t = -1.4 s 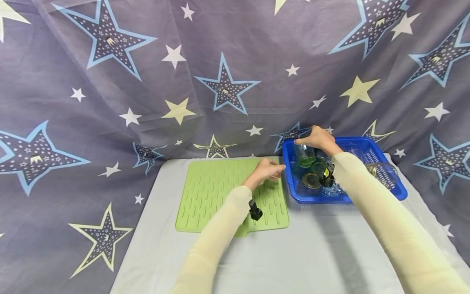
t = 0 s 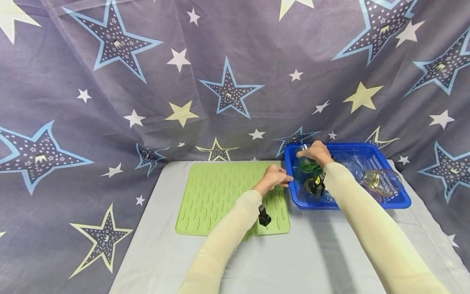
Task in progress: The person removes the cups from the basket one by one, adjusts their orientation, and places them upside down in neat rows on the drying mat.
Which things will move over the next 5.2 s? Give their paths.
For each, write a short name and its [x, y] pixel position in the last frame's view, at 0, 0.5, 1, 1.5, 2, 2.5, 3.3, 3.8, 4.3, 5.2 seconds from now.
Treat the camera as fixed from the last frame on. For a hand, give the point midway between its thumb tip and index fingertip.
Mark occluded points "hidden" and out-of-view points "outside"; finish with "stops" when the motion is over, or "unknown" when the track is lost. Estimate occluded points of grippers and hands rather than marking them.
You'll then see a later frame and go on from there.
short green glass cup: [308, 160] [307, 159] [307, 156] [310, 146] [309, 145] [304, 149] [302, 152] [304, 155] [304, 156] [301, 142]
left hand: [284, 177] [284, 177] [284, 177] [284, 176] [284, 176] [283, 175] [284, 175] [284, 176] [284, 175] [281, 155]
right hand: [296, 155] [296, 154] [302, 146] [303, 139] [301, 138] [296, 143] [294, 147] [295, 148] [295, 150] [299, 135]

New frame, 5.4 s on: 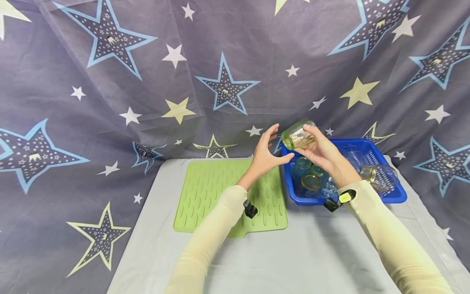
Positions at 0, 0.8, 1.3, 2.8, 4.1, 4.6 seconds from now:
short green glass cup: [298, 136] [296, 136] [294, 136] [244, 145] [213, 156] [209, 156]
left hand: [279, 140] [296, 136] [293, 133] [243, 140] [213, 152] [210, 154]
right hand: [295, 129] [292, 125] [288, 126] [307, 138] [322, 156] [323, 159]

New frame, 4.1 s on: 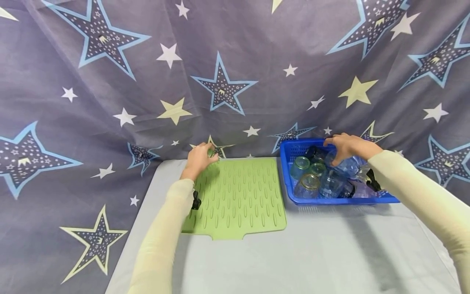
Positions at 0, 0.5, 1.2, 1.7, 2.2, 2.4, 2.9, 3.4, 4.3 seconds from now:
short green glass cup: [210, 157] [206, 157] [201, 163] [200, 166] stops
left hand: [210, 153] [207, 155] [202, 160] [201, 163] stops

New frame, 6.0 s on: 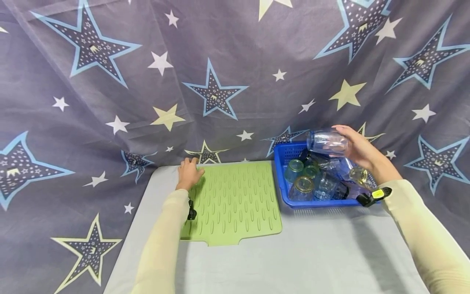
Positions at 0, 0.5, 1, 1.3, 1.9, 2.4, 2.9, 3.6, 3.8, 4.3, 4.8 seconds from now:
tall pale blue glass cup: [328, 143] [313, 138] [299, 136] [292, 137] [278, 139] [276, 140] [274, 141] [273, 140] [270, 140] [256, 140] [237, 146]
left hand: [196, 163] [215, 141] [237, 129] [248, 127] [263, 128] [267, 130] [264, 130] [264, 128] [262, 128] [248, 128] [232, 134]
right hand: [327, 130] [313, 126] [299, 124] [291, 125] [279, 128] [275, 130] [272, 129] [271, 129] [268, 129] [274, 127] [288, 136]

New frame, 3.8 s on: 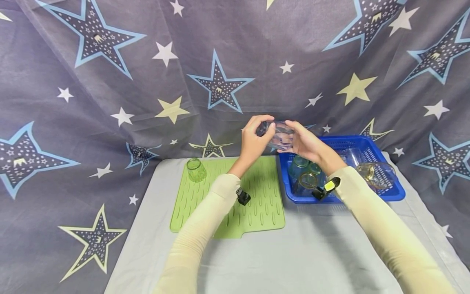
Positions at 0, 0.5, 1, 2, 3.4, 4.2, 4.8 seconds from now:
tall pale blue glass cup: [275, 135] [261, 135] [241, 140] [227, 152] [220, 163] stops
left hand: [267, 122] [253, 122] [237, 128] [224, 142] [219, 153] [218, 156] [218, 157]
right hand: [274, 124] [280, 122] [294, 131] [306, 153] [312, 170] [312, 174] [312, 174]

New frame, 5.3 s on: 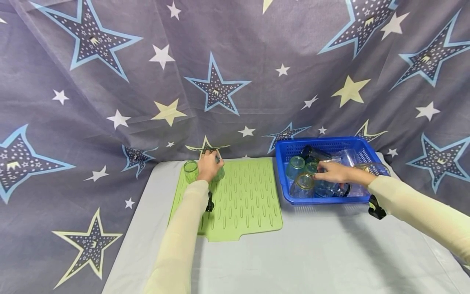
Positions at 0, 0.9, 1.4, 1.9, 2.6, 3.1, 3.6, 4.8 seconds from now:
clear bluish glass cup: [326, 183] [327, 181] [328, 174] [327, 164] [321, 147] [316, 141] [310, 141] [290, 141]
left hand: [215, 159] [215, 159] [215, 158] [215, 158] [216, 158] [216, 159] [219, 149] [272, 131]
right hand: [308, 174] [311, 171] [314, 163] [314, 150] [313, 134] [313, 130] [307, 130] [286, 132]

